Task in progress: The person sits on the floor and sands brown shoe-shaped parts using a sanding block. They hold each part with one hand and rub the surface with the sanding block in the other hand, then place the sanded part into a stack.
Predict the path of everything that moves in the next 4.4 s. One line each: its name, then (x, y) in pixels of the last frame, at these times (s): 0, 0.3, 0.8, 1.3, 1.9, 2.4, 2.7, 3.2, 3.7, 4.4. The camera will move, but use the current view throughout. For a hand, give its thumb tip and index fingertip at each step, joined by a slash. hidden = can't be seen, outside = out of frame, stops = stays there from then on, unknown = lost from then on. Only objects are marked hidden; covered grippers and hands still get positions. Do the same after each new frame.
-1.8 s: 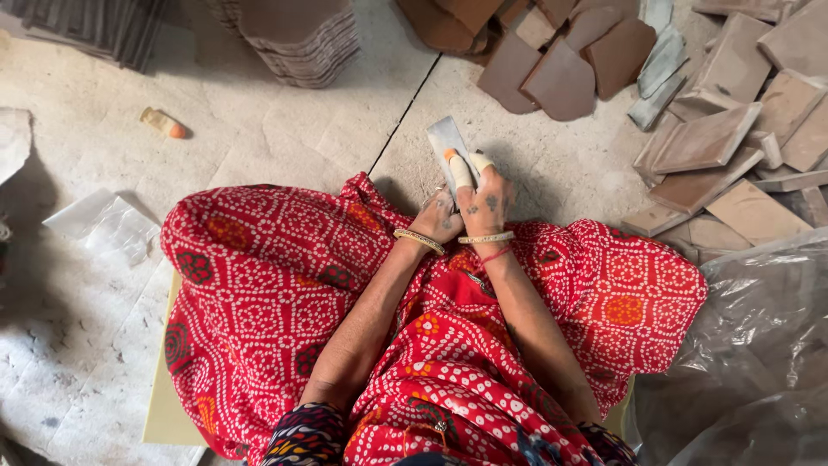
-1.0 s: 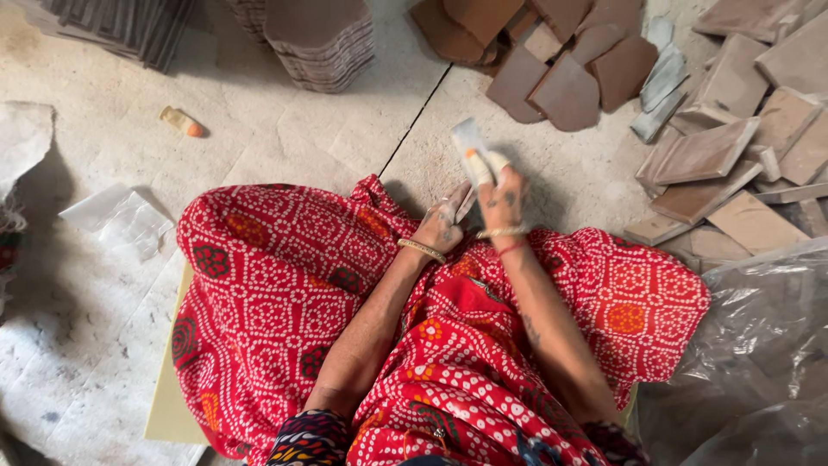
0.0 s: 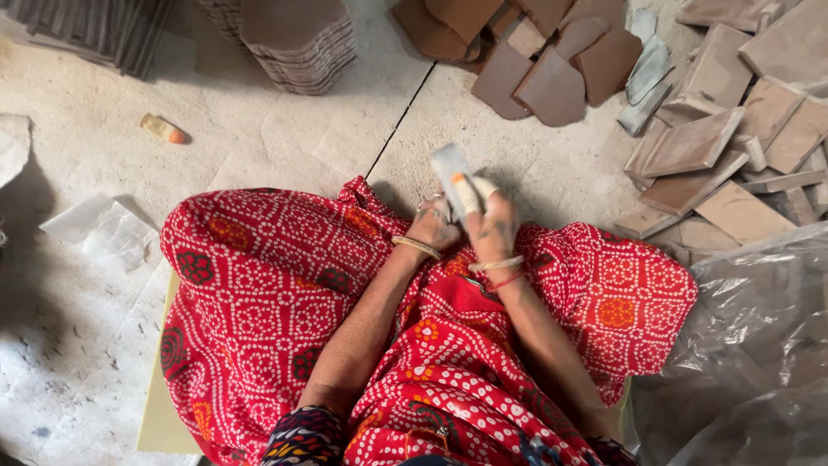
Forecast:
grey-blue sanding strip: (450, 168) (437, 162) (435, 158) (451, 139) (501, 146) (491, 155) (485, 138) (481, 138) (479, 134) (467, 137)
brown shoe-shaped part: (448, 211) (449, 209) (450, 205) (452, 201) (466, 190) (454, 190) (460, 188) (456, 180) stops
left hand: (454, 229)/(462, 214) (465, 220)/(468, 209) (459, 216)/(466, 206) (447, 221)/(457, 181) (455, 211)/(464, 179) (453, 199)/(460, 180) (452, 194)/(460, 173) (448, 189)/(458, 172) (454, 191)/(456, 174) (442, 189)/(455, 173)
right hand: (470, 186)/(471, 176) (461, 176)/(464, 169) (459, 175)/(460, 165) (470, 163)/(481, 167) (515, 166)/(511, 160) (493, 180)/(499, 173) (489, 165)/(498, 158) (485, 163)/(494, 158) (484, 168)/(493, 159) (473, 163)/(479, 165)

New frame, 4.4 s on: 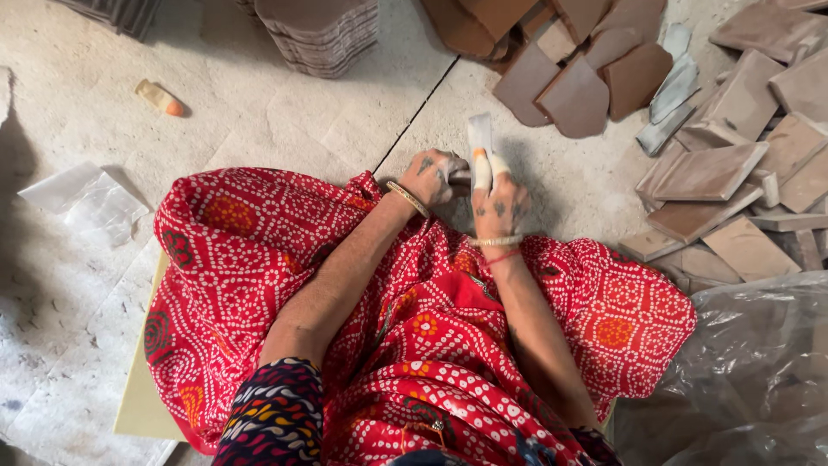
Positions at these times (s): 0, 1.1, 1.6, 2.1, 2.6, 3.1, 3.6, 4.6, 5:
grey-blue sanding strip: (480, 137) (485, 145) (477, 130) (510, 140) (481, 138) (486, 136) (492, 127) (508, 134) (481, 143)
brown shoe-shaped part: (459, 179) (463, 177) (464, 183) (464, 178) (468, 193) (475, 190) (474, 186) (473, 185) (467, 190)
left hand: (447, 186)/(462, 171) (455, 185)/(470, 164) (455, 188)/(467, 169) (453, 193)/(467, 167) (482, 208)/(489, 170) (465, 204)/(484, 164) (460, 206)/(478, 164) (471, 203)/(479, 164) (460, 205)/(481, 171)
right hand: (483, 166)/(490, 167) (489, 170)/(494, 164) (489, 177)/(500, 174) (509, 170)/(514, 161) (492, 162)/(501, 155) (497, 162)/(501, 167) (498, 151)/(503, 143) (515, 166)/(517, 153) (494, 166)/(498, 154)

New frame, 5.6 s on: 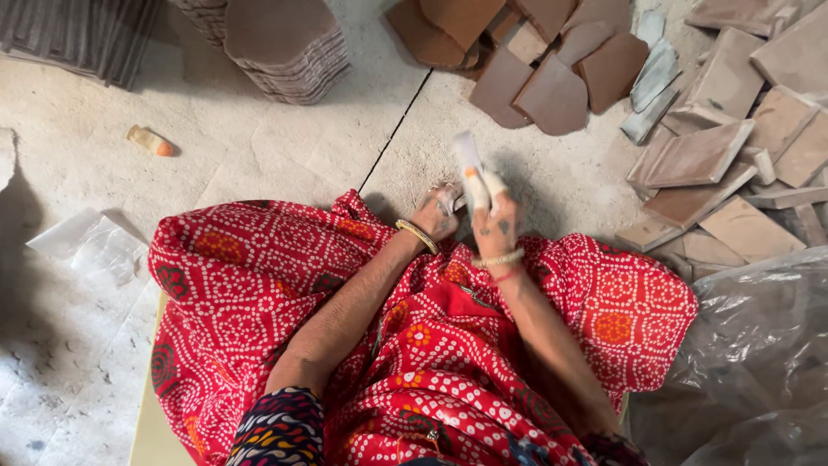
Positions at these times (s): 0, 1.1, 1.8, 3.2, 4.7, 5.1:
grey-blue sanding strip: (467, 155) (457, 165) (469, 159) (480, 151) (449, 169) (467, 157)
brown shoe-shaped part: (458, 199) hidden (464, 214) (469, 213) hidden (462, 215)
left hand: (457, 210)/(473, 176) (465, 228)/(464, 216) (456, 237)/(457, 198) (461, 232)/(458, 187) (461, 233)/(459, 212) (456, 232)/(457, 191)
right hand: (473, 186)/(471, 168) (469, 192)/(475, 179) (484, 181)/(491, 171) (487, 186)/(490, 172) (464, 193)/(470, 187) (483, 187)/(489, 173)

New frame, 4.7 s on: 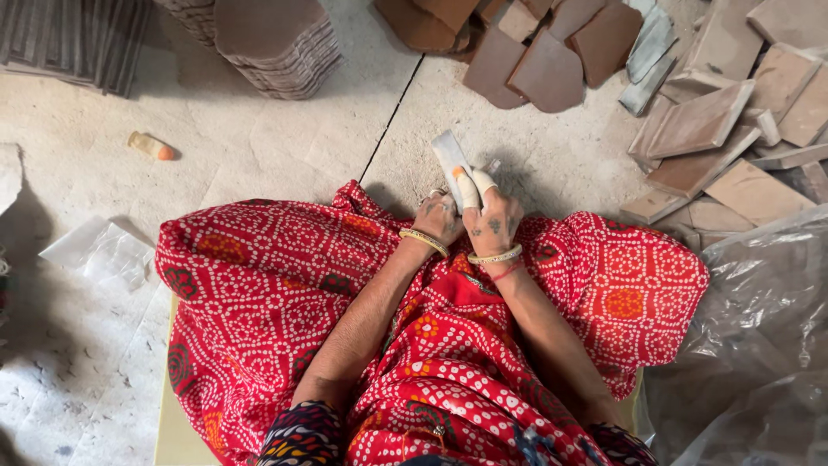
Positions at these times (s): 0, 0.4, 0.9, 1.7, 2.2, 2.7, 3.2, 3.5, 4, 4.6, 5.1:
grey-blue sanding strip: (449, 155) (467, 143) (509, 117) (454, 147) (463, 158) (422, 136) (386, 143) (378, 152) (424, 98) (420, 94) (382, 144)
brown shoe-shaped part: hidden (466, 202) (472, 185) (454, 196) (427, 169) (450, 167) (445, 159) (427, 148) (395, 155) (399, 152) (413, 144)
left hand: (465, 220)/(462, 199) (460, 220)/(459, 178) (459, 209)/(460, 175) (467, 211)/(483, 181) (389, 127)/(431, 116) (372, 141)/(435, 130) (367, 137)/(420, 117) (358, 129)/(425, 108) (368, 134)/(409, 99) (378, 131)/(412, 106) (351, 140)/(405, 106)
right hand: (465, 178)/(471, 172) (484, 171)/(489, 157) (514, 148)/(514, 127) (483, 172)/(485, 159) (472, 185)/(473, 168) (420, 209)/(422, 168) (412, 206)/(412, 156) (404, 210)/(411, 147) (408, 183)/(421, 149) (402, 182)/(421, 172) (403, 169)/(408, 145)

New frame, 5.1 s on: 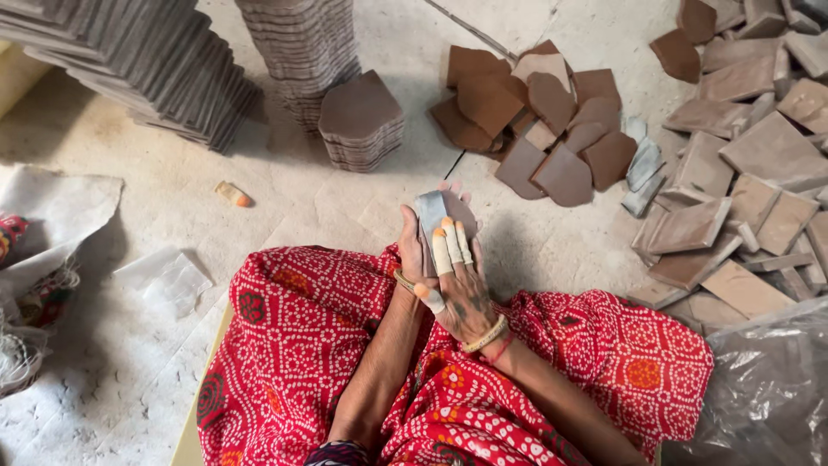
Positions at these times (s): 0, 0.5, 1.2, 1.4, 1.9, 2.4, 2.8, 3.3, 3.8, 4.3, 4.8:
grey-blue sanding strip: (432, 216) (480, 184) (489, 219) (489, 215) (481, 247) (481, 247) (481, 247) (481, 247) (495, 226) (499, 238) (509, 250)
brown shoe-shaped part: (455, 220) (445, 222) (432, 215) (440, 222) (395, 140) (362, 107) stops
left hand: (397, 213)/(444, 191) (401, 213)/(440, 182) (375, 207)/(423, 162) (380, 207)/(412, 182) (355, 148)/(365, 131) (325, 139)/(321, 123) (332, 140)/(336, 122) (320, 147)/(317, 127) (359, 170)/(362, 162) (462, 295)/(454, 279) (476, 310)/(469, 284)
right hand: (444, 240)/(444, 222) (455, 248)/(461, 238) (502, 253)/(488, 260) (497, 224)/(477, 226) (437, 124)/(429, 101) (447, 136)/(450, 123) (413, 126)/(415, 99) (436, 148)/(447, 119) (485, 253)/(491, 228) (476, 251)/(484, 229) (488, 255)/(498, 231)

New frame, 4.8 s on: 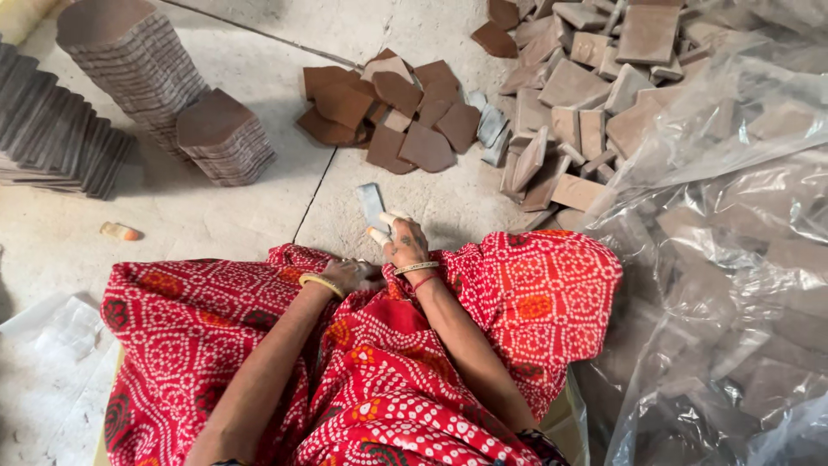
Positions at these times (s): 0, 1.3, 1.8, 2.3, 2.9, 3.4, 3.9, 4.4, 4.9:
grey-blue sanding strip: (373, 207) (367, 202) (360, 214) (339, 218) (334, 210) (322, 186) (340, 198) (355, 198) (335, 211)
brown shoe-shaped part: hidden (292, 148) (350, 207) stops
left hand: (390, 287)/(384, 270) (318, 186)/(265, 135) (342, 246)/(314, 211) (355, 260)/(317, 210) (306, 248)/(286, 226) (312, 237)/(301, 223) (319, 234)/(308, 221) (356, 301)/(357, 286) (395, 323)/(404, 320)
right hand: (376, 229)/(379, 206) (371, 235)/(382, 198) (385, 259)/(386, 240) (355, 257)/(363, 228) (351, 255)/(352, 228) (338, 244)/(324, 219) (334, 222)/(352, 190) (377, 244)/(378, 220) (352, 251)/(351, 228)

